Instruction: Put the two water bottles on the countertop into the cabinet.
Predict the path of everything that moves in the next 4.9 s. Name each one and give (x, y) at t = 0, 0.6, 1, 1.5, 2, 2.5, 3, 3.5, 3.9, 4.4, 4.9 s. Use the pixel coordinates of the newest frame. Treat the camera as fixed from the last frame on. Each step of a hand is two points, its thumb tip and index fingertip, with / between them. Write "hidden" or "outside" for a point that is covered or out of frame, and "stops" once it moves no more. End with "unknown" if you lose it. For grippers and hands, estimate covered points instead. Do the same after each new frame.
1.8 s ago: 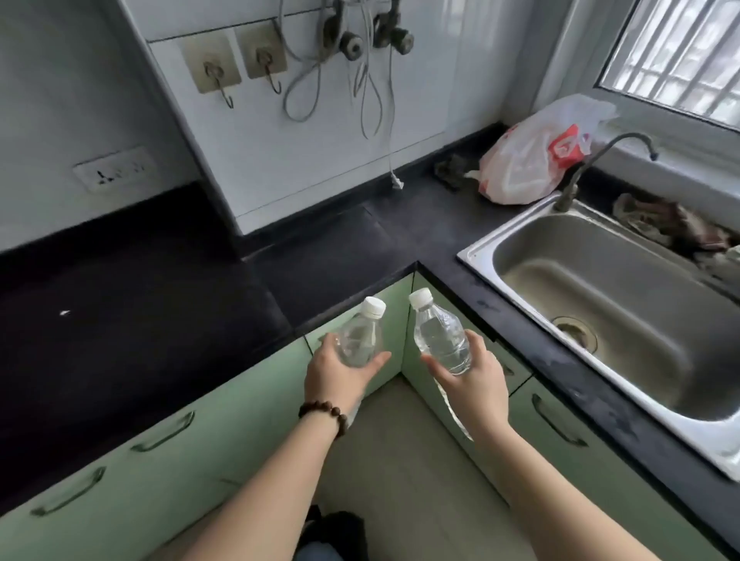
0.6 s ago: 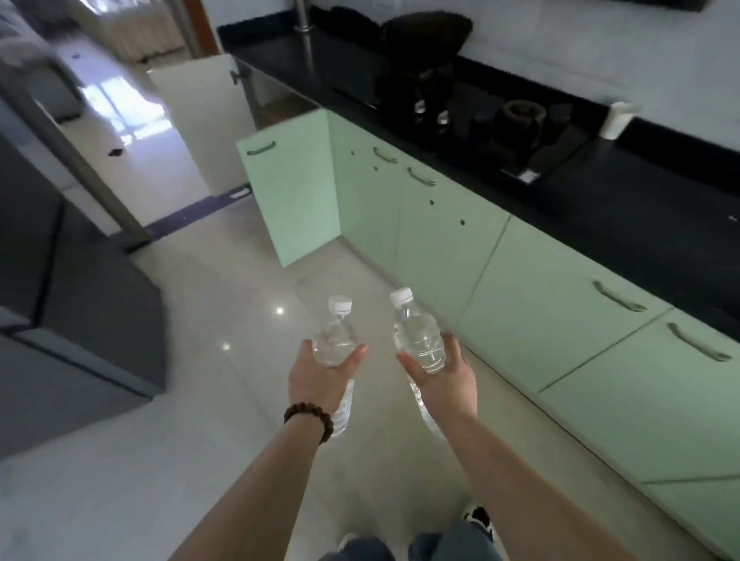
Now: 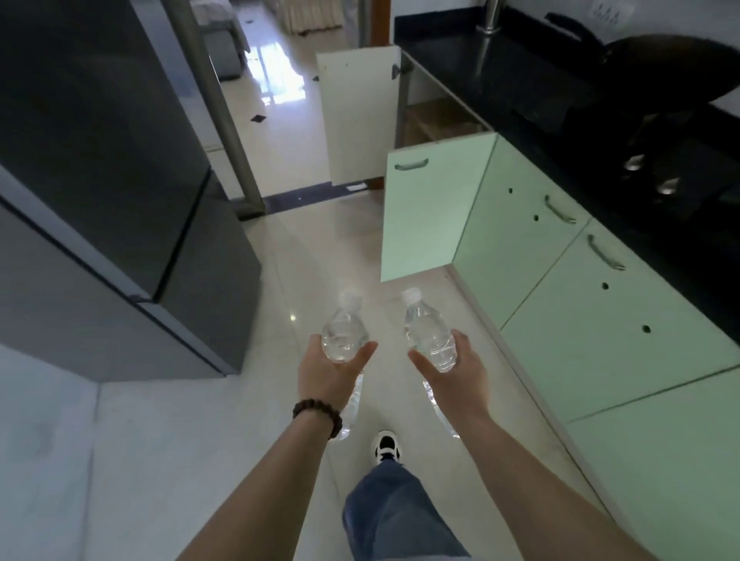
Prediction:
clear water bottle with white cap: (345, 359) (316, 206) (287, 136) (329, 96) (371, 83) (393, 117) (433, 120) (446, 128) (450, 130) (439, 118) (425, 66)
clear water bottle with white cap: (434, 353) (373, 202) (330, 140) (360, 101) (394, 88) (409, 118) (442, 127) (456, 127) (461, 129) (449, 123) (432, 71)
left hand: (374, 340)/(342, 340) (337, 188)/(315, 198) (305, 124)/(290, 130) (343, 91)/(335, 93) (383, 80)/(376, 84) (406, 109)/(401, 119) (438, 111)/(435, 113) (446, 120)/(450, 121) (451, 123)/(455, 125) (436, 120)/(442, 115) (417, 72)/(424, 71)
right hand: (410, 350)/(442, 333) (355, 196)/(380, 199) (314, 130)/(340, 141) (348, 94)/(368, 109) (389, 84)/(400, 102) (410, 117)/(419, 123) (442, 121)/(443, 123) (457, 112)/(463, 118) (461, 113)/(468, 114) (447, 122)/(456, 126) (420, 90)/(439, 94)

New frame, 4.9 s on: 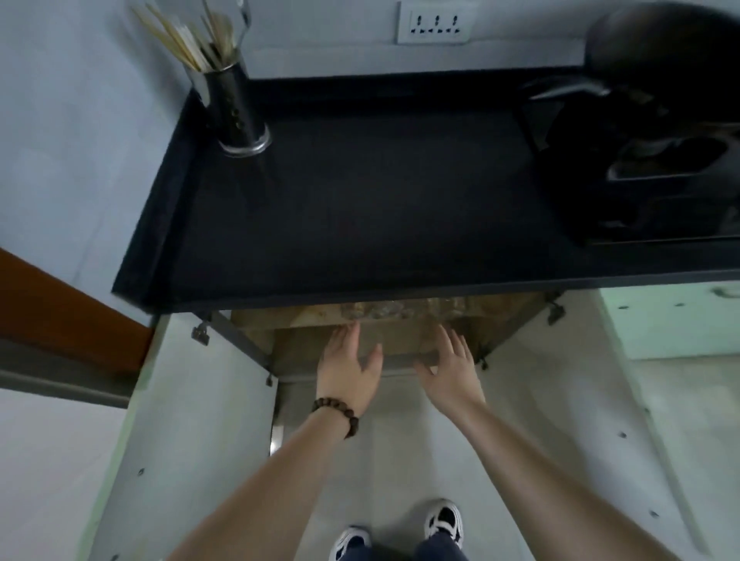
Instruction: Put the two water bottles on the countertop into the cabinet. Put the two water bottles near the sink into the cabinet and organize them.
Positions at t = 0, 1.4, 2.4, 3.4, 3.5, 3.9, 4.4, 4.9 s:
left hand: (379, 341)/(355, 315) outside outside outside outside outside outside outside
right hand: (416, 353)/(442, 319) outside outside unknown

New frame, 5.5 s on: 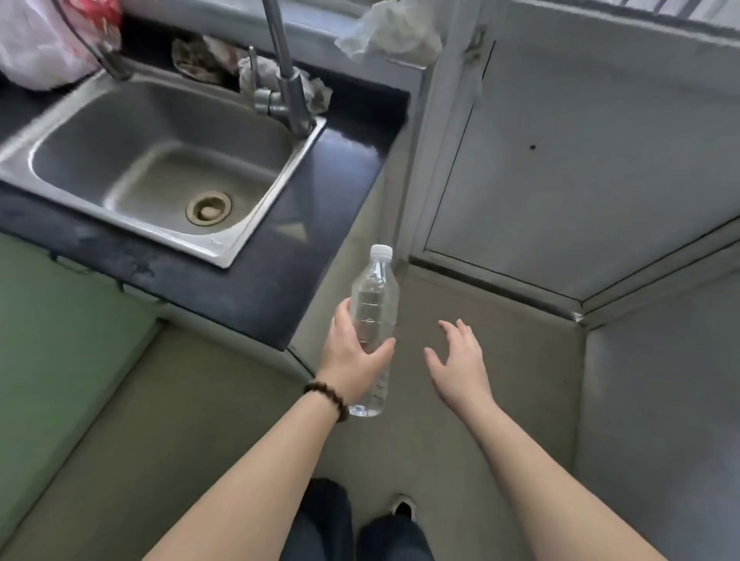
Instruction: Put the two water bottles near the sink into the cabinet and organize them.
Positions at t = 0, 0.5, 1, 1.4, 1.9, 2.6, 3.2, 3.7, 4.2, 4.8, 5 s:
tall clear water bottle with white cap: (372, 332) (330, 431) (311, 439) (301, 445) (236, 524) outside hidden hidden hidden hidden hidden
clear water bottle with green-and-white cap: (365, 394) (365, 394) (359, 394) (356, 404) (325, 413) outside hidden hidden hidden hidden hidden
left hand: (395, 340)/(361, 300) (347, 430)/(318, 406) (323, 442)/(314, 416) (318, 450)/(302, 423) (260, 523)/(203, 509) outside unknown
right hand: (428, 346)/(442, 319) (380, 406)/(391, 387) (349, 397)/(361, 379) (347, 408)/(355, 390) (301, 444)/(312, 407) outside unknown

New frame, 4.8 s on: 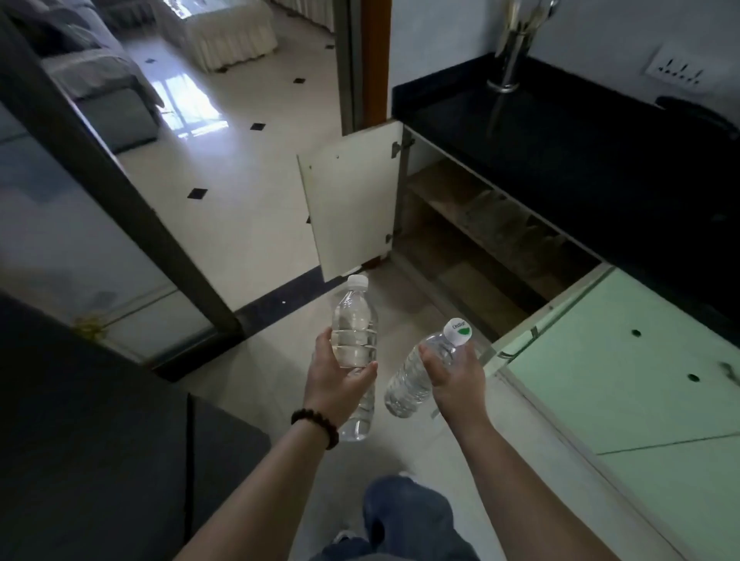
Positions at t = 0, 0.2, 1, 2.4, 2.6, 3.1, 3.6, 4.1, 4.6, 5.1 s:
tall clear water bottle with white cap: (354, 359) (371, 307) (427, 225) (483, 201) (480, 203) (476, 204) (476, 204) (476, 204) (476, 204) (481, 200)
clear water bottle with green-and-white cap: (424, 370) (438, 313) (465, 219) (505, 222) (502, 225) (500, 220) (513, 230) (532, 242) (534, 250) (520, 232)
clear bottle with dark cap: hidden hidden hidden hidden hidden hidden hidden (516, 237) (519, 237) (491, 216)
clear water bottle with white cap: hidden (525, 259) (525, 259) (525, 259) (525, 259) (526, 249) (533, 254) (554, 261) (556, 264) (537, 256)
left hand: (376, 365)/(346, 331) (390, 310)/(371, 280) (437, 219)/(435, 203) (492, 198)/(488, 200) (487, 199)/(488, 196) (495, 229)/(508, 214) (503, 251)/(518, 236) (524, 265)/(537, 248) (522, 272)/(541, 261) (477, 213)/(486, 198)
right hand: (418, 344)/(436, 340) (436, 293)/(450, 299) (468, 212)/(479, 219) (519, 198)/(525, 212) (511, 207)/(521, 209) (527, 238)/(539, 231) (514, 267)/(531, 253) (539, 276)/(554, 266) (534, 273)/(553, 264) (506, 238)/(527, 222)

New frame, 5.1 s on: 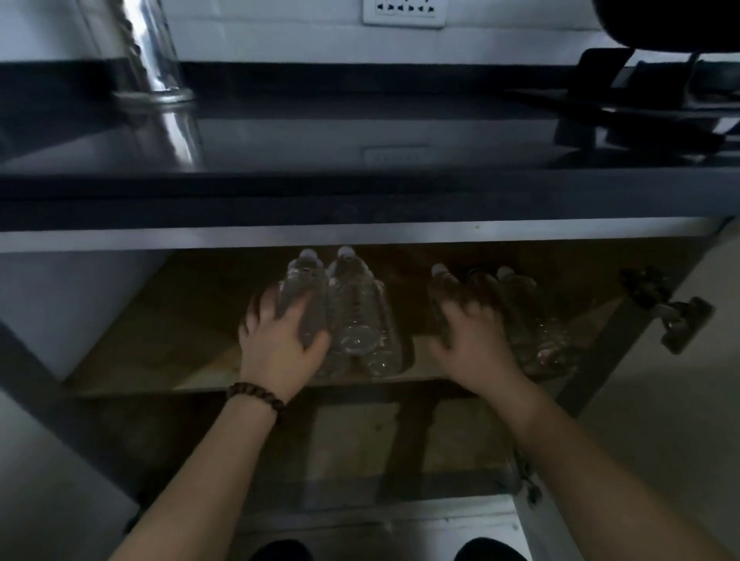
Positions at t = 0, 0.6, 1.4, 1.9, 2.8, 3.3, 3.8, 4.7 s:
clear water bottle with white cap: (270, 352) (270, 352) (270, 352) (270, 352) (270, 352) (270, 352) (329, 306) (459, 295)
clear water bottle with white cap: (354, 302) (392, 299) (536, 280) (530, 279) stops
tall clear water bottle with white cap: (303, 301) (331, 297) (499, 288) (498, 301) (506, 296) (490, 298) (491, 301) (514, 295)
clear water bottle with green-and-white cap: (449, 301) (465, 316) stops
clear water bottle with white cap: (332, 356) (332, 356) (332, 356) (334, 303) (367, 314) (367, 314) (367, 314) (379, 313)
clear water bottle with white cap: (383, 341) (383, 341) (383, 341) (379, 317) (429, 310) (429, 319) stops
left hand: (325, 330)/(313, 288) (364, 327)/(343, 284) (537, 333)/(515, 286) (399, 338)/(377, 281) (458, 358)/(446, 311) (399, 328)/(390, 285) (354, 337)/(327, 294) (426, 351)/(387, 275)
right hand: (423, 333)/(432, 277) (384, 357)/(388, 301) (507, 346)/(508, 276) (490, 347)/(501, 286) (492, 341)/(507, 281) stops

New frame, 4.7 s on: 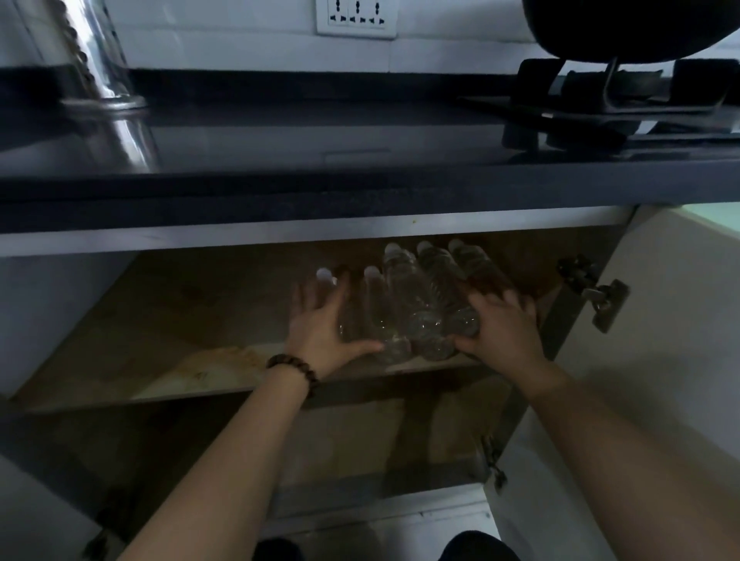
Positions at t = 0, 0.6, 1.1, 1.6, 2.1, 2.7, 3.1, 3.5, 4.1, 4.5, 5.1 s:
clear water bottle with white cap: (336, 310) (355, 315) (342, 314) (489, 282) (490, 283) (473, 272) (472, 274) (473, 280) (539, 246) (539, 246) hidden
left hand: (384, 345)/(346, 274) (368, 354)/(357, 310) (374, 345)/(343, 303) (510, 306)/(495, 254) (503, 323)/(478, 241) (404, 349)/(390, 310) (418, 354)/(393, 302) (409, 339)/(374, 298) (317, 286)/(269, 233) unknown
right hand: (447, 330)/(459, 280) (448, 328)/(462, 275) (445, 329)/(459, 276) (490, 335)/(515, 272) (487, 327)/(521, 266) (474, 303)/(484, 263) (466, 312)/(485, 262) (469, 321)/(498, 258) (560, 283)/(583, 190) unknown

